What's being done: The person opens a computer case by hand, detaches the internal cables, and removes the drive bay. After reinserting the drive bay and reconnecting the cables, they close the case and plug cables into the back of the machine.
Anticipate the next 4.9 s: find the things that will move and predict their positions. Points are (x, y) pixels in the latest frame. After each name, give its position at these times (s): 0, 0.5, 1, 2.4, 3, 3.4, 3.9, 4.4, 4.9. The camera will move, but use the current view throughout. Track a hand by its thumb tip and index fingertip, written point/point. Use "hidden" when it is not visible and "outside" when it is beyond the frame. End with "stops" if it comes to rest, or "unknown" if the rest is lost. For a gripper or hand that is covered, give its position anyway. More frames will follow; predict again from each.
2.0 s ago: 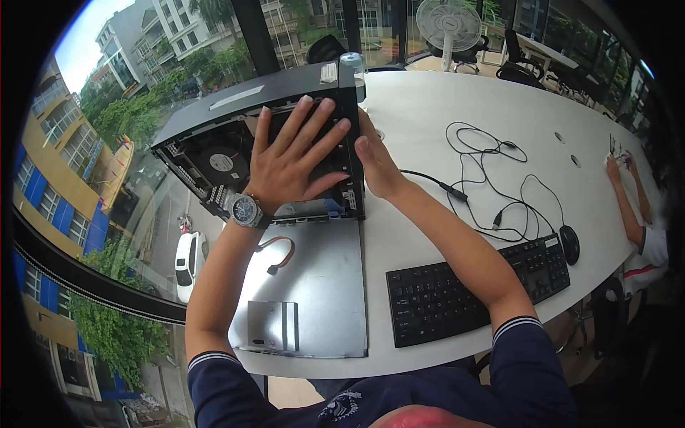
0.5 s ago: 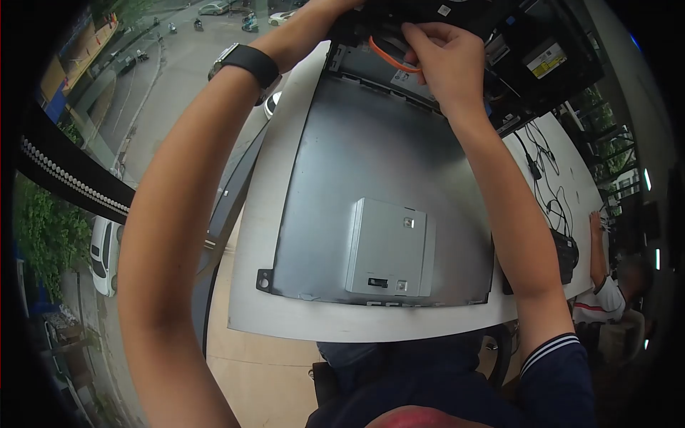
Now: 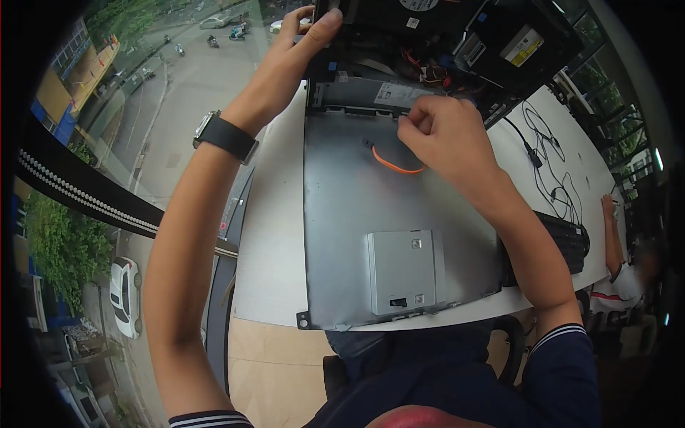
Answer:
black desktop computer case: (433, 45) (433, 58) (466, 80) (446, 78) (445, 74) (441, 75) (451, 75) stops
orange SATA cable: (396, 169) (391, 161) hidden hidden (370, 50) (358, 52) (379, 54) (374, 52) (372, 54)
left hand: (333, 14)/(322, 10) (320, 28)/(314, 19) (328, 22)/(318, 22) (328, 25)/(323, 24) (329, 26)/(325, 25) (329, 26)/(323, 20) (325, 27)/(317, 19) (325, 28)/(318, 18) (313, 33)/(311, 22)
right hand: (402, 122)/(413, 126) (395, 162)/(401, 153) (375, 38)/(384, 44) (358, 33)/(370, 43) (359, 31)/(370, 43) (351, 30)/(358, 43) (367, 32)/(375, 43) (363, 31)/(373, 46) (359, 30)/(367, 43)

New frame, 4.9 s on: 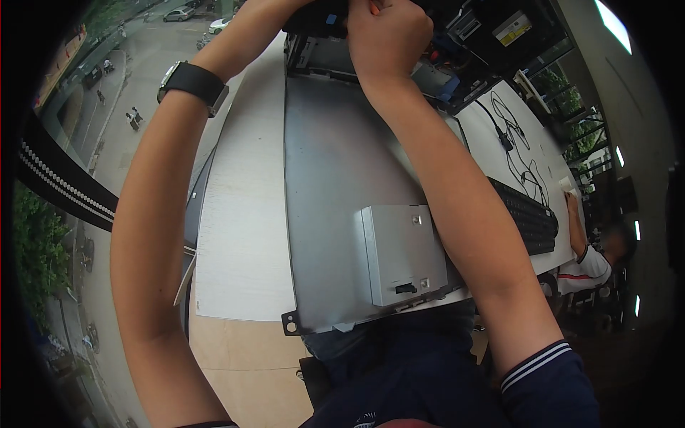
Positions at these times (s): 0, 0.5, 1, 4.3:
black desktop computer case: (443, 45) (395, 9) (374, 6) (449, 30)
right hand: outside/(368, 3) (358, 3)/(353, 10) (349, 2)/(351, 7) outside

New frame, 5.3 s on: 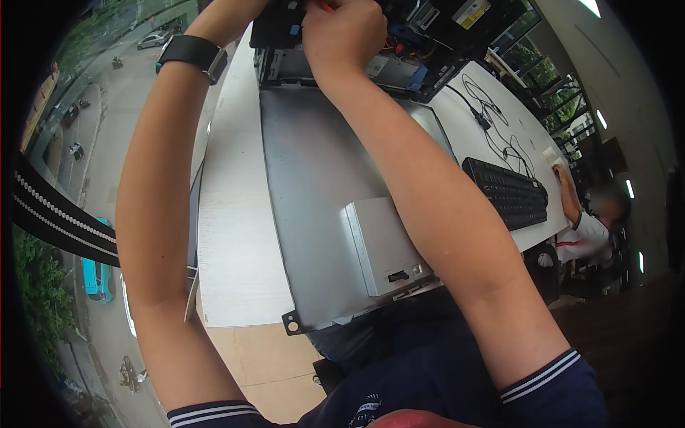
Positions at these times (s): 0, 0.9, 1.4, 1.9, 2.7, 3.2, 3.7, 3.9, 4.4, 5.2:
black desktop computer case: (398, 34) (400, 35) (397, 30) (396, 29) (389, 34) (390, 33) (386, 32) (388, 31) (387, 31) (387, 24)

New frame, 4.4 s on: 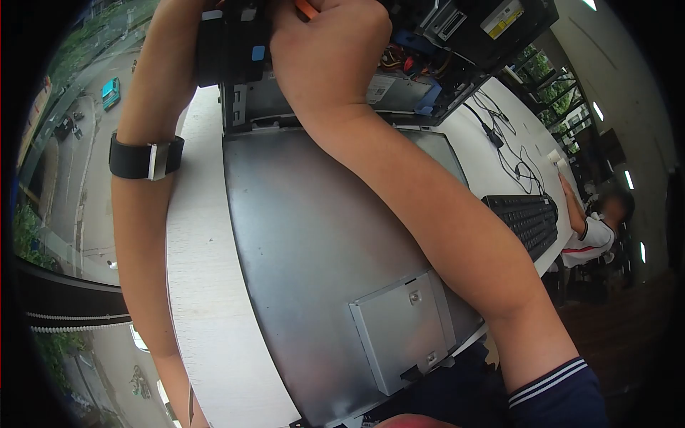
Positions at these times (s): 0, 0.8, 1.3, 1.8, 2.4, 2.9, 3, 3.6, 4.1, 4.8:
black desktop computer case: (400, 45) (402, 35) (404, 38) (401, 38) (400, 44) (406, 42) (407, 44) (401, 55) (428, 39) (376, 10)
orange SATA cable: (307, 11) (313, 9) (313, 8) (308, 9) (307, 8) (302, 14) (305, 14) (315, 11) (352, 28) (511, 234)
left hand: outside outside outside outside outside outside outside outside outside (277, 90)/(257, 74)
right hand: outside/(296, 16) (289, 3)/(299, 31) (289, 4)/(299, 31) (282, 7)/(292, 28) outside/(293, 16) (282, 3)/(286, 21) (281, 2)/(286, 16) outside/(308, 23) (313, 12)/(307, 27) (515, 225)/(517, 224)

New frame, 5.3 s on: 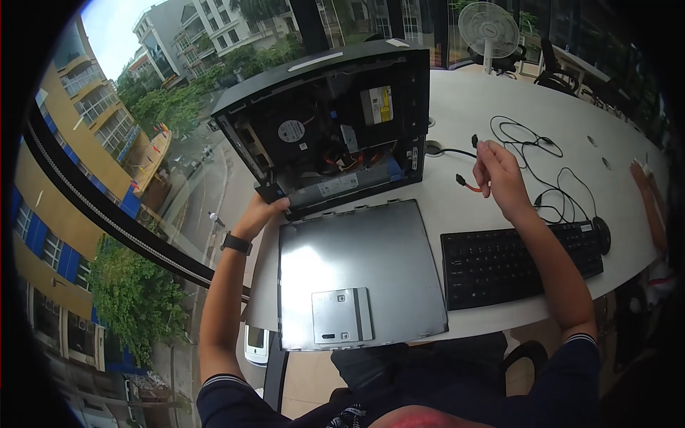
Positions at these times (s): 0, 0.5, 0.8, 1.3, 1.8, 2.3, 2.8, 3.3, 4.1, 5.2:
black desktop computer case: (332, 128) (335, 131) (333, 129) (353, 145) (364, 191) (361, 198) (364, 206) (366, 210) (368, 208) (360, 215)
orange SATA cable: (474, 187) (442, 113) hidden hidden hidden hidden hidden hidden hidden (364, 173)
left hand: (290, 202)/(288, 187) (233, 137)/(253, 128) (238, 129)/(261, 119) (238, 105)/(274, 111) (254, 158)/(288, 165) (280, 181)/(303, 188) (282, 188)/(306, 200) (285, 190)/(305, 204) (284, 184)/(298, 206) (285, 186)/(297, 208)
right hand: (480, 144)/(478, 163) (448, 93)/(432, 95) (409, 100)/(403, 95) (438, 65)/(416, 81) (424, 100)/(410, 119) (405, 118)/(400, 137) (408, 127)/(404, 144) (414, 130)/(409, 148) (415, 130)/(417, 157) (351, 185)/(364, 185)

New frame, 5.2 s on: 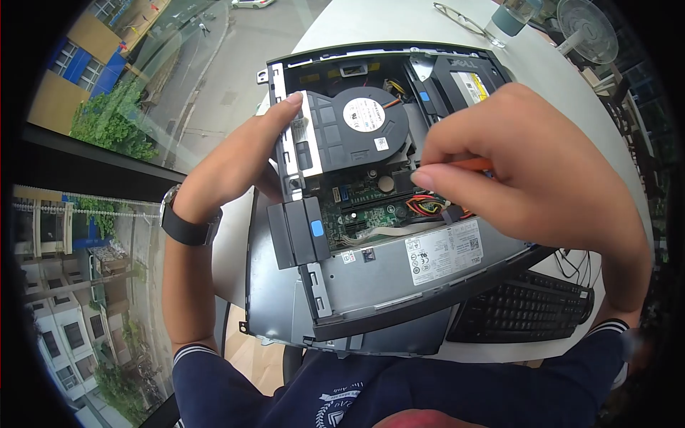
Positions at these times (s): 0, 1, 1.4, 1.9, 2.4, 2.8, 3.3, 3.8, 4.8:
black desktop computer case: (401, 182) (401, 197) (398, 227) (398, 224) (397, 225) (399, 220) (402, 215) (403, 214) (404, 208)
orange SATA cable: (471, 165) (350, 207) hidden hidden hidden hidden hidden hidden hidden
left hand: (290, 97)/(300, 125) (292, 95)/(304, 143) (285, 114)/(294, 105) (300, 117)/(316, 100) (294, 97)/(319, 114) (297, 102)/(308, 117) (271, 117)/(286, 102) (278, 123)/(296, 97) (285, 116)/(299, 98)
right hand: (439, 178)/(455, 179) (376, 188)/(390, 180) (364, 189)/(367, 184) (367, 198)/(367, 184) (362, 197)/(368, 180) (353, 204)/(356, 190) (345, 201)/(343, 187) (354, 196)/(349, 193) (346, 182)/(355, 187)

